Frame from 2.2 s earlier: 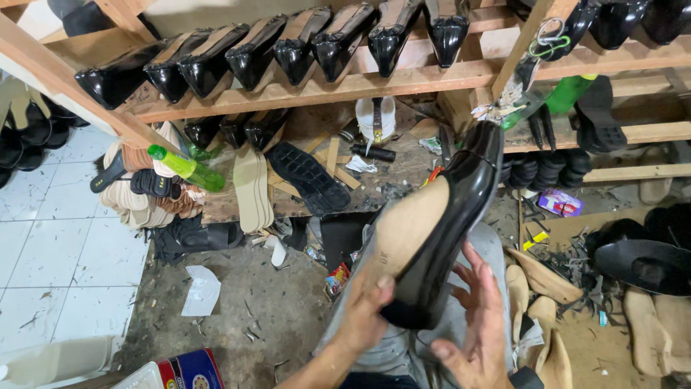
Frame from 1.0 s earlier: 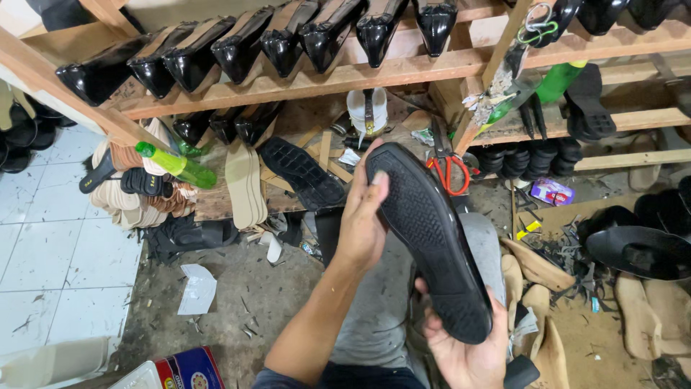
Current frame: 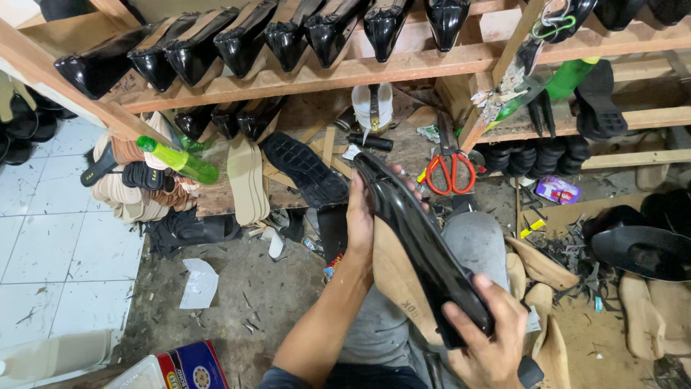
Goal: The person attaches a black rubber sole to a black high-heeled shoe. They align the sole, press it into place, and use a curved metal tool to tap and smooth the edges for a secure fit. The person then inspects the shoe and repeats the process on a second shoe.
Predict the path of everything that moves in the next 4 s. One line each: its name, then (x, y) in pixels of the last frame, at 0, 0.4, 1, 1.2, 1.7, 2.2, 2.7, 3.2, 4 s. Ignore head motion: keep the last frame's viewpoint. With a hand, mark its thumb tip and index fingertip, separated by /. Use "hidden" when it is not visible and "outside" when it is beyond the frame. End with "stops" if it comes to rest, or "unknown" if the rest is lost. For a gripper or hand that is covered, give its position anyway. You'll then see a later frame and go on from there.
glossy black shoe on wooden last, with sole: (419, 246) (456, 223) (324, 150) (315, 116) stops
glossy black shoe on wooden last: (259, 116) (259, 116) (259, 116) (259, 116) (256, 107) (255, 100) (266, 118) (391, 235) (427, 285)
left hand: (353, 170)/(401, 167) (443, 274)/(411, 203) (326, 152)/(313, 133) (323, 112)/(311, 97) (310, 100)/(292, 84) (290, 112)/(267, 106) (277, 136)/(241, 116) (391, 291)/(358, 244) (437, 257)/(434, 236)
right hand: (448, 322)/(451, 299) (447, 308)/(480, 265) (459, 283)/(481, 246) (463, 278)/(483, 248) (466, 270)/(483, 241) (468, 270)/(485, 243) (471, 272)/(485, 247) (408, 273)/(422, 229) (463, 326)/(476, 306)

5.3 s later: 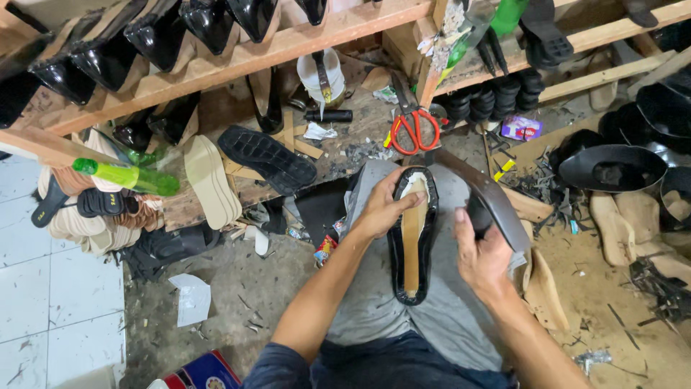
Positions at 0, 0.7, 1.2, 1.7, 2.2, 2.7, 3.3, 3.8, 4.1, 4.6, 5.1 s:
glossy black shoe on wooden last: (412, 234) (416, 242) (416, 239) (416, 241) (415, 242) (416, 241) (397, 200) (392, 191) (394, 190) (421, 215) (418, 246)
curved metal tool with black handle: (488, 203) (444, 194) (456, 179) (466, 189) (444, 196) (469, 196) (475, 352) (436, 337) stops
left hand: (422, 198)/(422, 172) (427, 197)/(426, 172) (428, 201)/(424, 172) (428, 197)/(425, 173) (427, 196)/(425, 170) (427, 198)/(425, 173) (401, 205)/(405, 157) (406, 208)/(396, 148) (389, 195)/(390, 161) (416, 205)/(421, 179) (304, 146)/(284, 133)
right hand: (460, 208)/(467, 205) (436, 216)/(446, 204) (444, 199)/(456, 194) (450, 210)/(463, 198) (434, 216)/(446, 202) (453, 212)/(461, 206) (482, 314)/(491, 307) (422, 196)/(424, 146) (411, 191)/(404, 153) (445, 200)/(450, 171) (449, 210)/(449, 197)

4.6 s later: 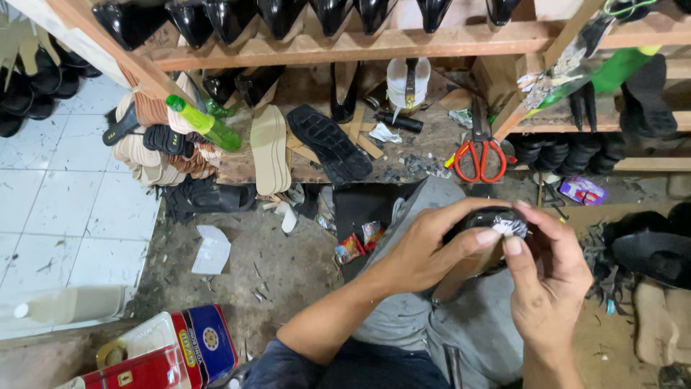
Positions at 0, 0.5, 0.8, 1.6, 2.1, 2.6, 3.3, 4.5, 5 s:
glossy black shoe on wooden last: (477, 246) (454, 275) (454, 275) (449, 273) (466, 291) (438, 206) (431, 200) (439, 199) (406, 212)
black rubber sole: (329, 144) (323, 139) (324, 138) (529, 224) (559, 288) (487, 251) (443, 228) (447, 230) (421, 242)
left hand: (481, 235)/(493, 211) (368, 145)/(354, 128) (358, 141)/(335, 127) (441, 233)/(443, 205) (483, 270)/(481, 231) (444, 203)/(444, 146) (452, 204)/(446, 160) (457, 204)/(454, 166) (421, 208)/(425, 182)
right hand: (512, 239)/(527, 212) (497, 251)/(501, 238) (499, 252)/(499, 245) (509, 250)/(512, 246) (571, 293)/(593, 276) (502, 255)/(500, 243) (455, 238)/(452, 231) (460, 237)/(458, 229) (427, 245)/(433, 253)

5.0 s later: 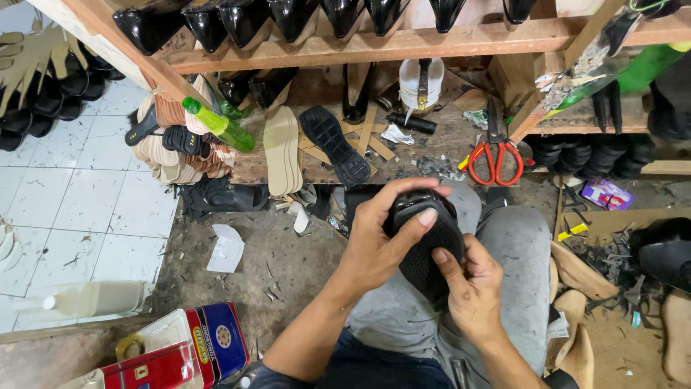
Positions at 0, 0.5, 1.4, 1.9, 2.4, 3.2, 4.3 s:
glossy black shoe on wooden last: (416, 216) (389, 214) (392, 212) (413, 203) (407, 201) (474, 228) (485, 289)
black rubber sole: (428, 249) (395, 223) (398, 204) (424, 183) (415, 191) (476, 244) (477, 318)
left hand: (428, 214)/(433, 186) (384, 180)/(390, 161) (346, 145)/(380, 134) (378, 132)/(390, 118) (411, 178)/(389, 128) (438, 230)/(407, 191) (476, 289)/(472, 269)
right hand: (437, 251)/(443, 260) (414, 241)/(430, 261) (413, 212)/(416, 237) (438, 185)/(429, 202) (429, 195)/(425, 215) (552, 292)/(525, 262) (503, 302)/(518, 285)

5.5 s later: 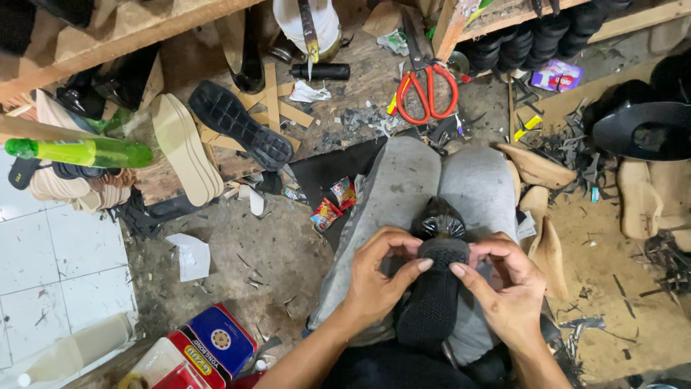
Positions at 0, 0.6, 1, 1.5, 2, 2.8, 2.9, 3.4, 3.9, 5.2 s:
glossy black shoe on wooden last: (437, 243) (438, 241) (437, 248) (439, 248) (437, 254) (484, 277) (472, 269) (445, 255) (437, 245) (401, 211)
black rubber sole: (432, 292) (434, 293) (434, 290) (439, 275) (436, 280) (487, 319) (475, 307) (445, 292) (432, 273) (397, 232)
left hand: (426, 263)/(418, 244) (428, 264)/(421, 248) (424, 259)/(419, 243) (433, 243)/(424, 229) (437, 246)/(428, 206) (514, 347)/(510, 311) (493, 334)/(506, 296) (467, 320)/(479, 285) (441, 284)/(435, 256) (380, 235)/(360, 203)
right hand: (457, 269)/(471, 250) (449, 230)/(446, 206) (470, 257)/(471, 227) (460, 250)/(472, 231) (451, 252)/(483, 181) (491, 292)/(550, 270) (478, 282)/(536, 270) (468, 279)/(489, 277) (433, 266)/(475, 248) (396, 233)/(408, 222)

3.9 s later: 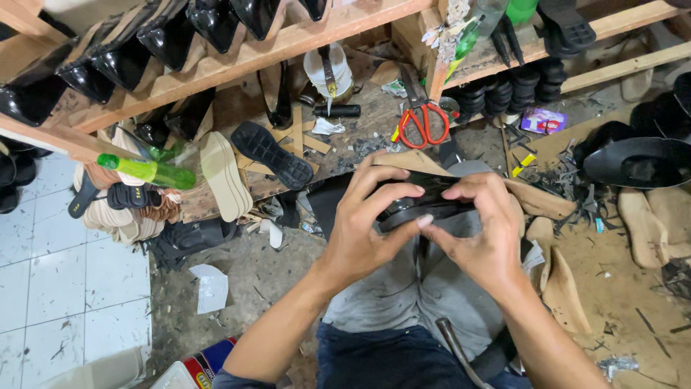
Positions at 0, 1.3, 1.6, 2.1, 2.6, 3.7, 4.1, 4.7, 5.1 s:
glossy black shoe on wooden last: (423, 192) (401, 195) (398, 193) (412, 196) (414, 193) (407, 199) (406, 197) (411, 199) (462, 160)
black rubber sole: (421, 215) (398, 214) (396, 209) (412, 219) (419, 213) (408, 220) (407, 219) (412, 217) (461, 179)
left hand: (427, 219)/(418, 187) (385, 218)/(368, 190) (384, 213)/(368, 190) (410, 224)/(401, 191) (417, 215)/(411, 188) (433, 221)/(432, 192) (440, 219)/(440, 185) (460, 220)/(457, 189) (448, 196)/(440, 152)
right hand: (424, 222)/(452, 195) (398, 215)/(407, 203) (398, 210)/(409, 199) (430, 222)/(431, 210) (435, 220)/(443, 191) (447, 221)/(451, 190) (451, 216)/(451, 190) (474, 215)/(469, 193) (470, 217)/(522, 125)

